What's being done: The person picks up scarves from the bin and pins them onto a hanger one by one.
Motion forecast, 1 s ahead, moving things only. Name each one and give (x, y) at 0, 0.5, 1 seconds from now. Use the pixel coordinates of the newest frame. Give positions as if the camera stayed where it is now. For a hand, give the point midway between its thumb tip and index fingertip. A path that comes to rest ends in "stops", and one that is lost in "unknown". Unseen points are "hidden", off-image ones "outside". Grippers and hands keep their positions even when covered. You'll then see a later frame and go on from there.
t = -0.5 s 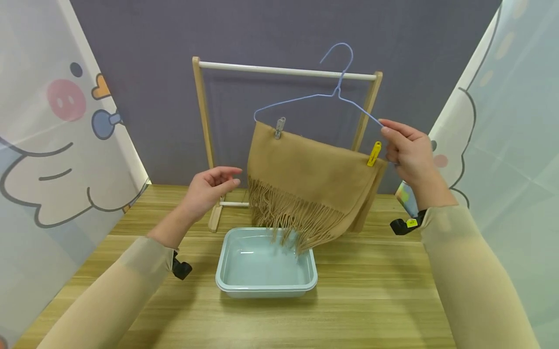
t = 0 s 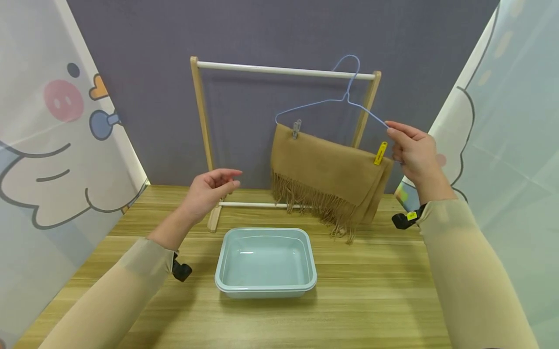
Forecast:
right hand: (391, 122) (386, 136) (387, 143)

